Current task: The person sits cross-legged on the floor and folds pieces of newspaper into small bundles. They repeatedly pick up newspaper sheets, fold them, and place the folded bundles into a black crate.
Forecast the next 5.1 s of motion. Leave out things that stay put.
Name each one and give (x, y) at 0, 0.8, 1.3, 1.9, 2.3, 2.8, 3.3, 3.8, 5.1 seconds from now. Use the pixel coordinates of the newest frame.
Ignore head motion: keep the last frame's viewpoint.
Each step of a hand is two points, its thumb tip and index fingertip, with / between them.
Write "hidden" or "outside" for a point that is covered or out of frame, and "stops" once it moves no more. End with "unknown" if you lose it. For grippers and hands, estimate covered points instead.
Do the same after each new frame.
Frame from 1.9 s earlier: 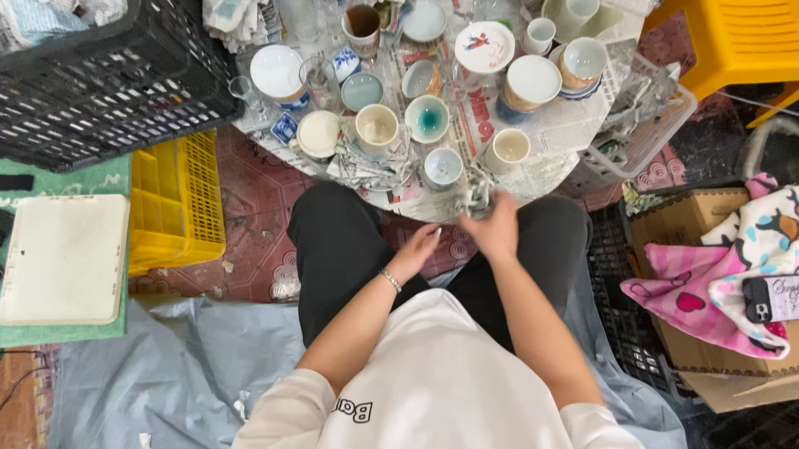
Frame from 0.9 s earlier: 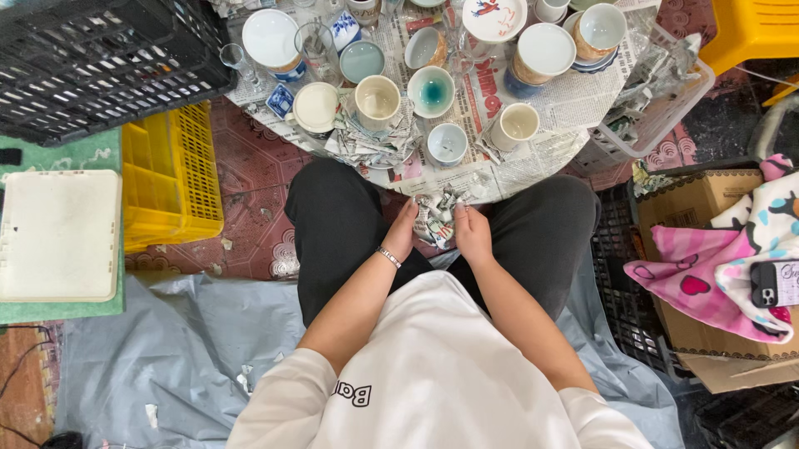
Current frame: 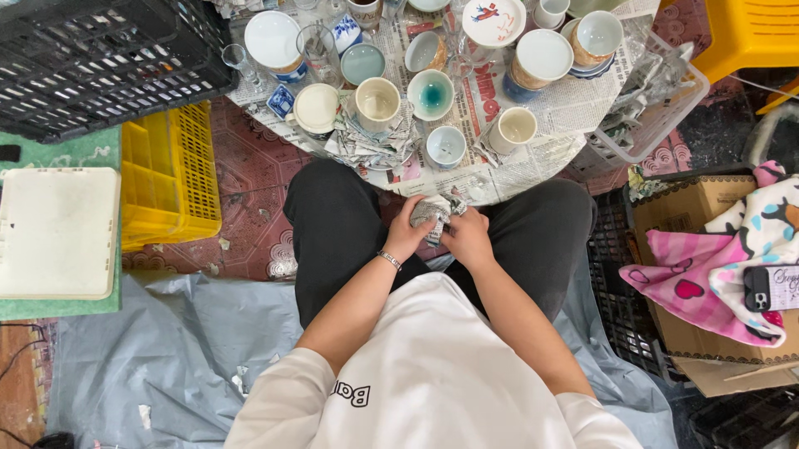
large newspaper sheet with black headline: (433, 216) (433, 212) (422, 201) (435, 210) (430, 210) (432, 211) (427, 205) (434, 202) (430, 222)
left hand: (433, 220)/(424, 198) (429, 216)/(419, 195) (377, 193)/(406, 185) (394, 196)/(404, 184) (404, 200)/(407, 187) (390, 196)/(403, 189) (387, 193)/(404, 187) (407, 198)/(403, 184) (398, 196)/(417, 197)
right hand: (440, 236)/(441, 222) (442, 228)/(444, 221) (462, 209)/(455, 210) (466, 197)/(471, 203) (437, 226)/(451, 202) (457, 216)/(477, 197) (451, 214)/(456, 207) (460, 205)/(467, 190) (448, 213)/(454, 202)

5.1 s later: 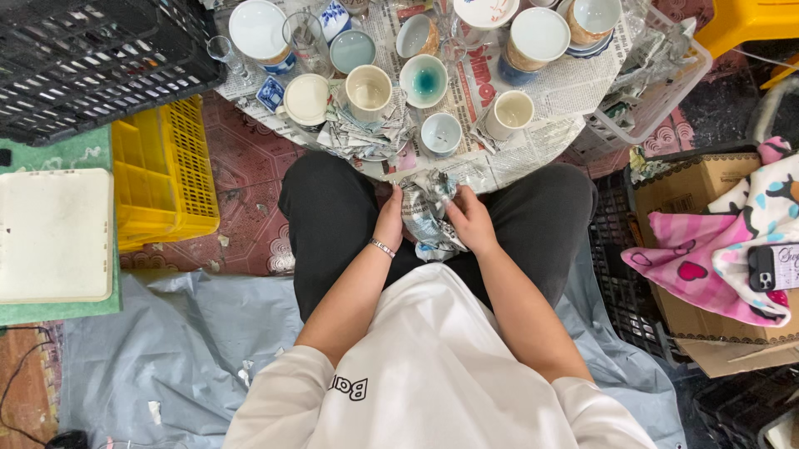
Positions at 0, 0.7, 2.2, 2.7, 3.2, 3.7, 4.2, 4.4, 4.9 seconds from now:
large newspaper sheet with black headline: (428, 212) (435, 205) (439, 224) (437, 218) (443, 225) (447, 204) (450, 219) (450, 215) (447, 211)
crumpled newspaper scrap with olive patch: hidden hidden (465, 251) (458, 250) (468, 265) (472, 255) (475, 246) (475, 244) (470, 236)
left hand: (395, 187)/(415, 188) (408, 193)/(409, 198) (400, 191)/(424, 196) (401, 190)/(425, 193) (422, 201)/(423, 207) (484, 268)/(483, 253) (517, 328)/(519, 305) (515, 331)/(518, 307) (503, 319)/(510, 297)
right hand: (446, 202)/(452, 192) (453, 209)/(473, 179) (537, 125)/(545, 107) (539, 110)/(551, 99) (449, 220)/(444, 207) (456, 212)/(450, 202) (464, 206)/(456, 198) stops

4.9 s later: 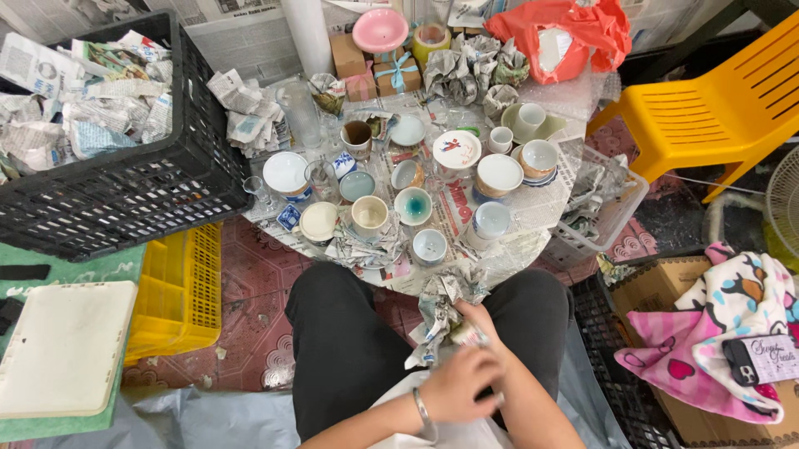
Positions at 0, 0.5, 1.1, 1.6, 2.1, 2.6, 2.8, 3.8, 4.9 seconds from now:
large newspaper sheet with black headline: (442, 309) (448, 300) (426, 328) (423, 319) (410, 314) (372, 351) (355, 368) (350, 366) (334, 273)
newspaper sheet with blue print: hidden hidden hidden hidden hidden (329, 277) (304, 304) outside (349, 344)
crumpled newspaper scrap with olive patch: (464, 333) (464, 357) (479, 328) (486, 317) (420, 365) (419, 329) (402, 332) (392, 338) (432, 340)
left hand: (499, 409)/(503, 386) (450, 341)/(437, 291) (394, 312)/(398, 302) (385, 310)/(381, 289) (382, 326)/(382, 291) (338, 315)/(350, 309) (316, 333)/(334, 323) (286, 363)/(284, 339) (332, 321)/(330, 297)
right hand: (456, 301)/(448, 298) (453, 302)/(452, 293) (495, 282)/(483, 275) (484, 304)/(481, 290) (418, 366)/(405, 347) (410, 311)/(408, 296) (388, 315)/(383, 311) (379, 318)/(371, 300) (417, 330)/(407, 333)

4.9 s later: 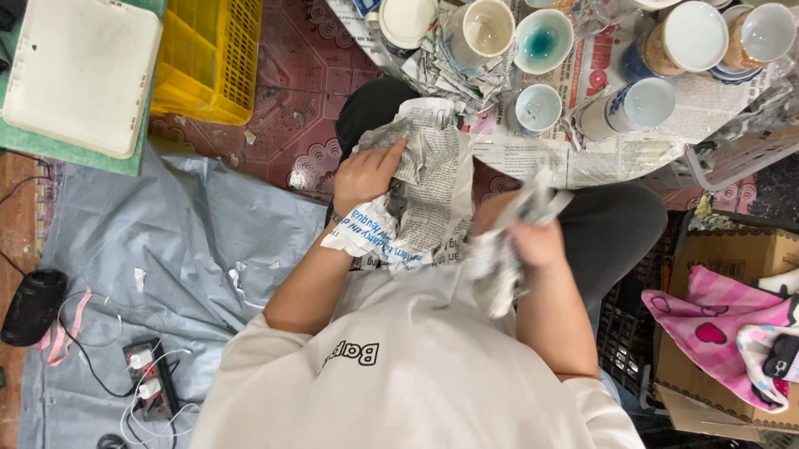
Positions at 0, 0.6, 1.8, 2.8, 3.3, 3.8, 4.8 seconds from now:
newspaper sheet with blue print: (406, 200) (381, 185) (385, 175) (385, 175) (385, 175) (384, 182) (388, 181)
crumpled newspaper scrap with olive patch: (512, 237) (442, 260) (432, 184) hidden hidden hidden hidden
left hand: (394, 167)/(401, 137) (346, 149)/(345, 131) (411, 222)/(424, 174) unknown
right hand: (500, 220)/(483, 216) (424, 243)/(408, 206) (438, 203)/(443, 172) (412, 229)/(404, 194) (428, 214)/(414, 192) (448, 214)/(415, 197) (432, 226)/(414, 209)

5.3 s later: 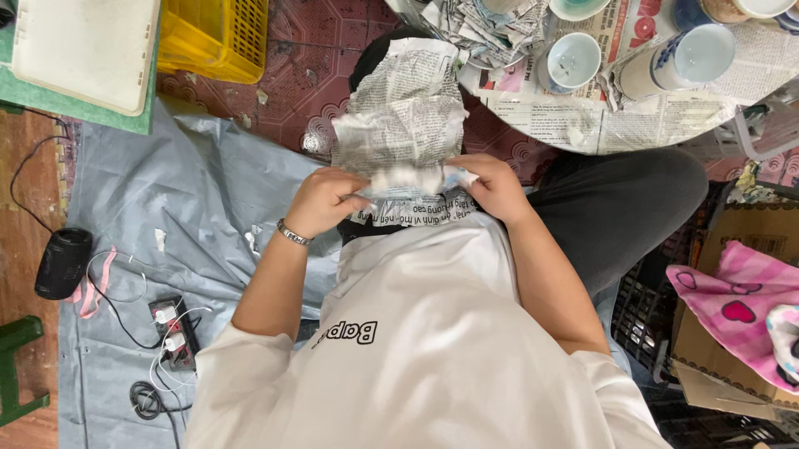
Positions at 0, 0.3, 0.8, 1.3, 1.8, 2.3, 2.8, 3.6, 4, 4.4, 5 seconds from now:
newspaper sheet with blue print: (402, 156) (404, 162) (403, 160) (404, 159) (403, 161) (393, 154) (394, 152) (392, 154) (418, 134) (434, 154) (421, 158)
left hand: (367, 200)/(363, 188) (364, 170)/(362, 173) (391, 183)/(379, 162) (421, 186)/(400, 137) (398, 168)/(367, 129) (432, 183)/(418, 135) (429, 183)/(420, 138) (430, 184)/(420, 138) (439, 212)/(433, 152) (399, 195)/(434, 169) (398, 185)/(409, 175)
right hand: (459, 182)/(449, 164) (451, 157)/(446, 155) (429, 151)/(433, 150) (430, 147)/(433, 146) (437, 136)/(439, 142) (442, 128)/(442, 128) (435, 154)/(447, 151) (438, 129)/(456, 124) (482, 125)/(477, 124) (501, 164)/(498, 152) (465, 213)/(442, 177)

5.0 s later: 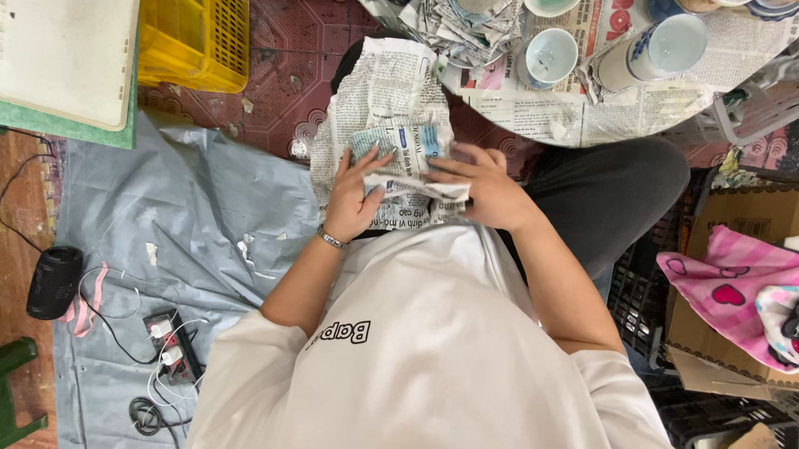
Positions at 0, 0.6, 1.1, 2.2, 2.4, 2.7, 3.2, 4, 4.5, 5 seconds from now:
left hand: (385, 188)/(395, 177) (375, 162)/(378, 162) (391, 177)/(386, 165) (372, 178)/(353, 164) (384, 186)/(376, 164) (419, 186)/(412, 148) stops
right hand: (454, 211)/(428, 177) (434, 171)/(432, 155) (389, 175)/(389, 160) (439, 165)/(447, 175) (433, 163)/(449, 175) (439, 163)/(439, 170) (444, 164)/(442, 172) (467, 157)/(483, 126) (468, 156)/(478, 125) (462, 161)/(471, 131)

